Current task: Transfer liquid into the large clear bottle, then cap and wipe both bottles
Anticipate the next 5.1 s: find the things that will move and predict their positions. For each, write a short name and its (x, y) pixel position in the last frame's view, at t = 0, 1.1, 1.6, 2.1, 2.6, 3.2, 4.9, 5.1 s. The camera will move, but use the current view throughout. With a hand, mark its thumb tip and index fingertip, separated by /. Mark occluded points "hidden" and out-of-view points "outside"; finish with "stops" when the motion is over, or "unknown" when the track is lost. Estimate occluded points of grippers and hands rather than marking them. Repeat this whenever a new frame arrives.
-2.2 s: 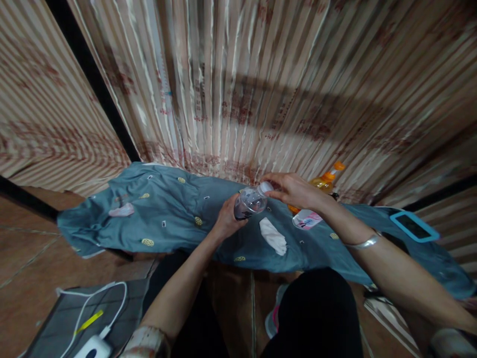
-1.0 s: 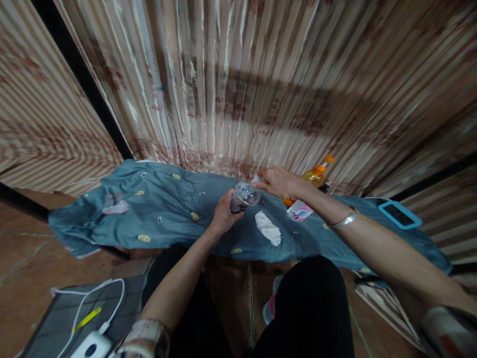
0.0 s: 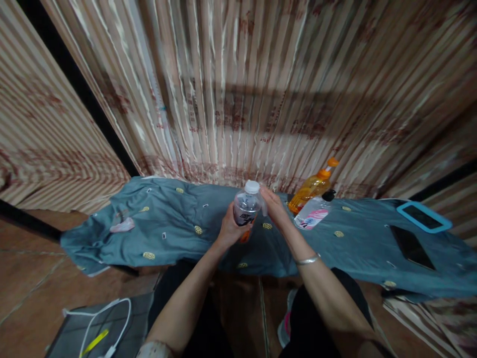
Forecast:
clear plastic bottle with white cap: (247, 209) (250, 209) (238, 207) (239, 209) (249, 211) (245, 210) (239, 207) (230, 206)
white paper tissue: (262, 204) (246, 191) (249, 208) (255, 209) (254, 232) (251, 229) (254, 215) (246, 213)
left hand: (251, 225)/(240, 202) (252, 225)/(238, 200) (249, 227)/(229, 199) (247, 227)/(234, 203) (246, 229)/(235, 204) (245, 230)/(234, 204) (250, 219)/(242, 208) (245, 216)/(241, 209)
right hand: (262, 193)/(255, 187) (254, 189)/(242, 196) (254, 203)/(253, 189) (256, 213)/(257, 197) (258, 226)/(258, 216) (255, 225)/(252, 216) (254, 224)/(260, 206) (247, 224)/(251, 205)

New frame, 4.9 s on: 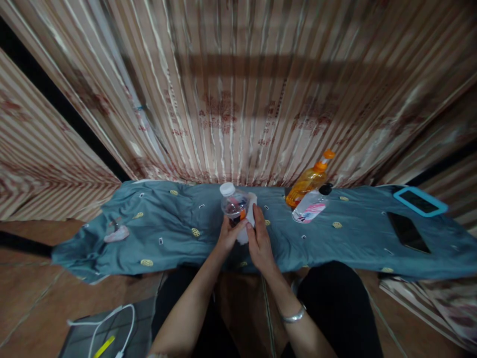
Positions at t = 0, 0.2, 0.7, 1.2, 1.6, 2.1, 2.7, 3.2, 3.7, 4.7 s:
clear plastic bottle with white cap: (234, 208) (224, 207) (238, 214) (236, 215) (236, 214) (239, 217) (236, 205) (239, 210) (235, 205) (227, 213)
white paper tissue: (247, 219) (240, 216) (250, 209) (251, 243) (247, 212) (249, 206) (247, 212) (249, 223) (249, 214) (253, 239)
left hand: (245, 220)/(237, 207) (240, 217)/(236, 209) (251, 231)/(240, 212) (245, 227)/(233, 207) (245, 226)/(235, 208) (248, 230)/(239, 209) (243, 227)/(227, 200) (249, 228)/(233, 204) (246, 223)/(234, 207) (229, 214)/(222, 209)
right hand: (249, 225)/(254, 205) (242, 225)/(245, 205) (254, 207)/(249, 193) (254, 223)/(245, 222) (252, 201)/(243, 196) (255, 199)/(247, 192) (247, 214)/(252, 195) (255, 214)/(254, 202) (254, 213)/(255, 197) (250, 227)/(236, 225)

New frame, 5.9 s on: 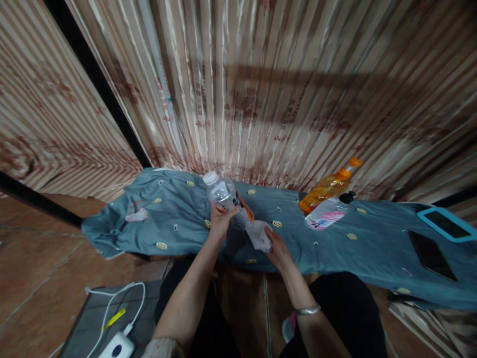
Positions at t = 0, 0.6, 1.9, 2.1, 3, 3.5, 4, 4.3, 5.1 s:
clear plastic bottle with white cap: (227, 200) (217, 195) (192, 196) (187, 192) (201, 194) (205, 195) (206, 190) stops
white paper tissue: (259, 235) (243, 234) (229, 199) (212, 216) (216, 237) (309, 260) (271, 259) (248, 258) hidden
left hand: (242, 207)/(227, 198) (231, 202)/(216, 195) (209, 206)/(187, 196) (206, 202)/(181, 193) (218, 201)/(196, 193) (221, 206)/(199, 195) (222, 199)/(202, 189) stops
right hand: (265, 227)/(259, 227) (246, 249)/(238, 234) (220, 202)/(220, 198) (200, 223)/(195, 218) (204, 242)/(195, 235) (309, 269)/(309, 253) (195, 248)/(197, 236) (260, 270)/(250, 256) unknown

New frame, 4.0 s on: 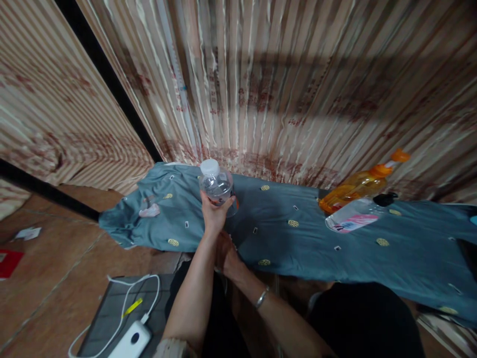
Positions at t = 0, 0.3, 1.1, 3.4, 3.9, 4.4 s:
clear plastic bottle with white cap: (217, 187) (216, 187) (213, 186) hidden (237, 184) hidden
white paper tissue: (285, 261) (260, 259) hidden (304, 220) (256, 273) (269, 242)
right hand: (206, 245)/(208, 233) (274, 272)/(263, 256) unknown

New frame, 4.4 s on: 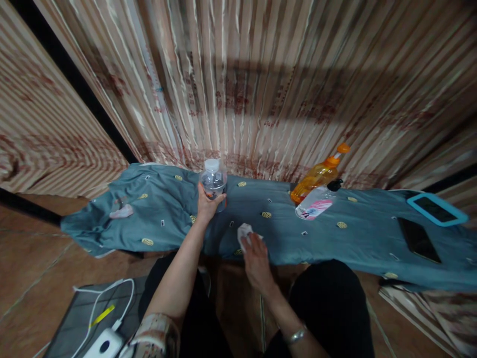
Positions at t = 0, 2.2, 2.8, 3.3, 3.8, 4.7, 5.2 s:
clear plastic bottle with white cap: hidden (216, 182) (224, 186) (248, 201) (243, 192) (245, 208) (247, 217)
white paper tissue: (245, 235) (266, 220) (270, 222) (265, 204) (256, 200) (239, 194) (232, 190)
right hand: (249, 250)/(243, 239) (261, 233)/(263, 221) (271, 222)/(266, 217) (259, 181)/(246, 196) (238, 208)/(252, 181) unknown

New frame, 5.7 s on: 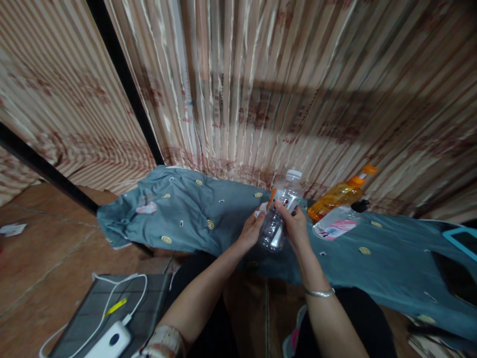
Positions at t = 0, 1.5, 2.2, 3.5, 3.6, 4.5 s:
clear plastic bottle with white cap: (281, 210) (255, 183) (252, 187) (250, 190) stops
white paper tissue: (261, 211) (217, 196) (227, 209) (229, 230) (226, 231) (284, 243)
left hand: (265, 212)/(269, 210) (214, 194)/(213, 190) (222, 198)/(223, 200) (216, 197)/(213, 192) (216, 195)/(212, 191) (246, 211)/(244, 207)
right hand: (276, 203)/(281, 201) (247, 184)/(261, 181) (243, 200)/(264, 187) (211, 232)/(211, 220) (206, 235)/(203, 225) (301, 242)/(308, 235)

